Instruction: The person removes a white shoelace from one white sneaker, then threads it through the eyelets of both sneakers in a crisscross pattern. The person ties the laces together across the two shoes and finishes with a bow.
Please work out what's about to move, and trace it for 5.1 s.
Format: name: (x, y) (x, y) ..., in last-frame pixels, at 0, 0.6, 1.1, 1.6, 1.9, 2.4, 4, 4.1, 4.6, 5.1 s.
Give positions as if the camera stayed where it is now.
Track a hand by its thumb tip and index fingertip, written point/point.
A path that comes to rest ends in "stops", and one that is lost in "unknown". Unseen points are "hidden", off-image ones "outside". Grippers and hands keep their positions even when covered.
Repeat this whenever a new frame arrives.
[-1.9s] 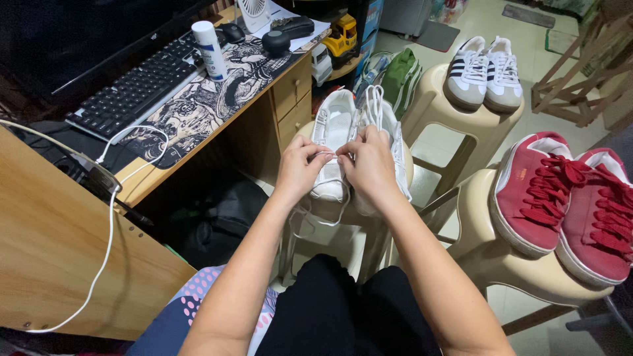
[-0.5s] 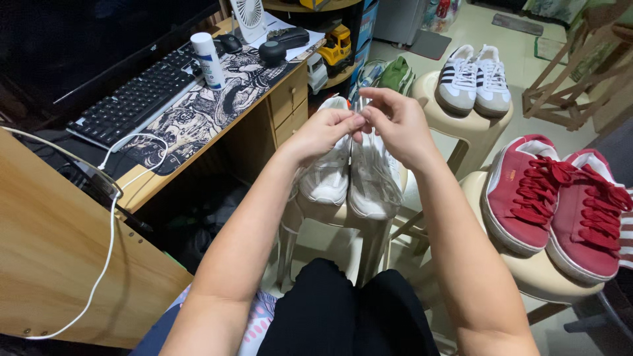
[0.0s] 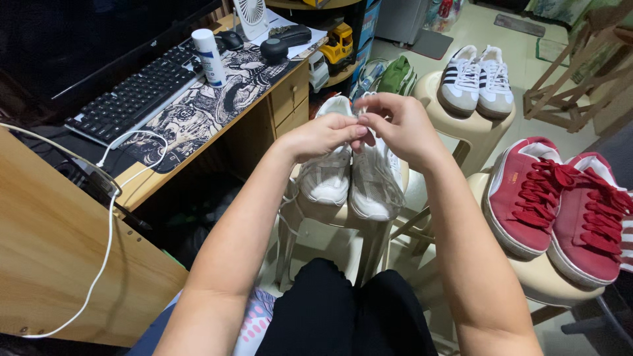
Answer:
white shoelace: (346, 146) (346, 147) (351, 140) (338, 106) (353, 91) (330, 107) (337, 84) (342, 61) (315, 93) (319, 149)
white sneaker with orange heel tab: (328, 163) (328, 163) (328, 163) (330, 151) (327, 153) (329, 154) (332, 147) (329, 147) (330, 154) (330, 154)
left hand: (364, 132)/(373, 143) (355, 122)/(367, 130) (353, 117)/(359, 128) (340, 52)/(351, 62) (348, 14)/(362, 18) (321, 25)/(335, 28) outside outside/(304, 8) (286, 61)/(289, 69) (301, 138)/(302, 142)
right hand: (365, 118)/(361, 110) (367, 111)/(366, 114) (373, 110)/(374, 104) (323, 191)/(324, 185) (327, 149)/(346, 131) (321, 152)/(323, 141) (323, 179)/(332, 175) (320, 168)/(340, 152) (331, 128)/(351, 108) (346, 114)/(344, 101)

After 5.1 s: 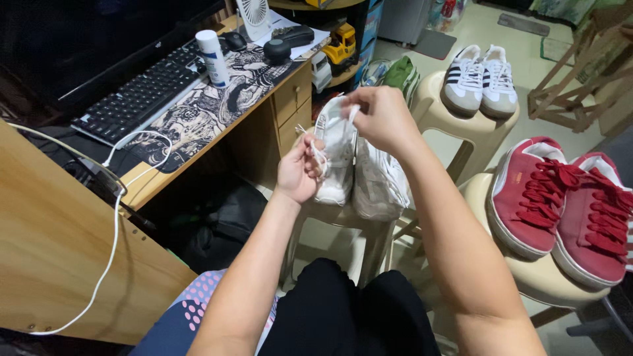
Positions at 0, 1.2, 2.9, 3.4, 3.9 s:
white shoelace: (323, 150) (337, 139) (344, 111) (303, 63) (321, 87)
left hand: (306, 140)/(307, 143) (305, 135)/(310, 140) (356, 134)/(349, 109) (345, 60)/(348, 76) (355, 67)/(360, 78)
right hand: (351, 115)/(349, 103) (345, 131)/(349, 118) unknown

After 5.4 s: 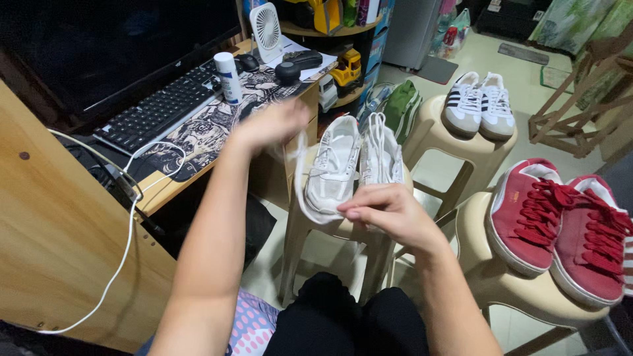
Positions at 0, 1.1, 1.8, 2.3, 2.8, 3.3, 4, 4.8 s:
white shoelace: (305, 188) (303, 200) (313, 211) (334, 185) (346, 187) (348, 187) stops
left hand: (308, 116)/(306, 112) (284, 183)/(288, 193) (293, 173)/(326, 182) (300, 149)/(308, 165) (342, 171)/(343, 166) (344, 174)/(344, 169) (346, 177)/(346, 173) (346, 178)/(348, 174)
right hand: (357, 212)/(348, 208) (342, 151)/(344, 130) (327, 266)/(320, 264) (356, 181)/(360, 180) (352, 168)/(362, 172) (352, 169)/(363, 172) (355, 168)/(372, 168) (358, 177)/(361, 172)

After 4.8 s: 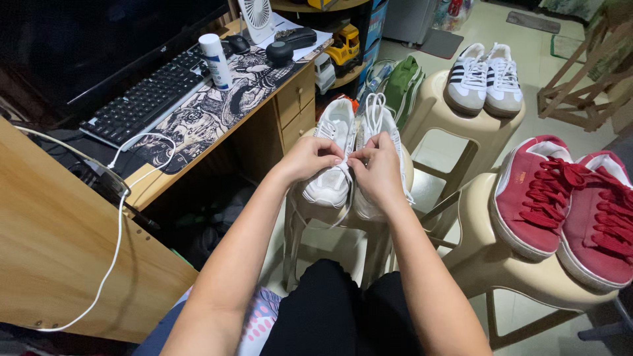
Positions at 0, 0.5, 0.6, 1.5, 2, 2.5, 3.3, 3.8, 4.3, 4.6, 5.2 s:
white shoelace: (345, 173) (342, 169) (342, 171) (325, 169) (317, 169) (317, 167) (375, 150) (351, 161) (357, 158) (332, 164) (309, 171)
left hand: (339, 163)/(341, 159) (335, 152)/(337, 147) (333, 146)/(338, 147) (300, 184)/(298, 180) (293, 190)/(290, 190) (310, 208)/(308, 207) (332, 177)/(320, 148) (330, 178)/(317, 152) (324, 176)/(312, 155) (298, 201)/(295, 192) (264, 215)/(272, 199)
right hand: (350, 162)/(353, 157) (352, 160)/(356, 159) (369, 152)/(374, 150) (347, 170)/(350, 166) (343, 166)/(350, 165) (346, 165)/(351, 164) (468, 124)/(473, 118) (371, 157)/(374, 151) (408, 149)/(414, 142) (383, 165)/(383, 150) (290, 228)/(284, 185)

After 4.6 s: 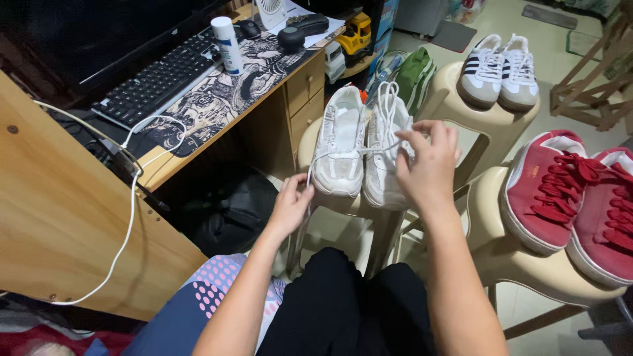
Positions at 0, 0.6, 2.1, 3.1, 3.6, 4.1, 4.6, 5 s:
white shoelace: (346, 152) (325, 157) (319, 161) (324, 155) (326, 154) (330, 152) (336, 154) (338, 157)
left hand: (310, 188)/(307, 180) (277, 199)/(286, 184) (279, 148)/(298, 148) (314, 151)/(317, 146) (320, 150)/(319, 144) (324, 146)/(324, 144) (321, 157)/(320, 154) (326, 163)/(325, 159)
right hand: (400, 154)/(400, 139) (304, 213)/(300, 169) (325, 191)/(309, 187) (338, 150)/(337, 150) (343, 154)/(336, 148) (341, 153)/(336, 148) (367, 150)/(349, 138) (367, 150)/(351, 135)

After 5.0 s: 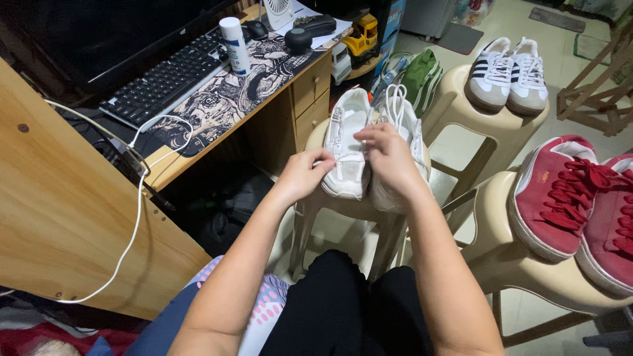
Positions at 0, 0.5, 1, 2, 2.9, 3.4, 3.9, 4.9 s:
white shoelace: (344, 158) (340, 156) (344, 155) (342, 153) (373, 133) (344, 153) (380, 122) (370, 137)
left hand: (332, 163)/(331, 159) (331, 158)/(328, 158) (335, 152)/(331, 154) (340, 155)/(340, 135) (335, 147)/(340, 142) (335, 146)/(343, 141) (334, 147)/(341, 142) (335, 148)/(338, 139)
right hand: (374, 151)/(357, 136) (359, 160)/(343, 153) (363, 153)/(344, 148) (347, 156)/(347, 151) (467, 79)/(469, 79) (358, 144)/(355, 142) (477, 54)/(474, 52) (390, 121)/(391, 114)

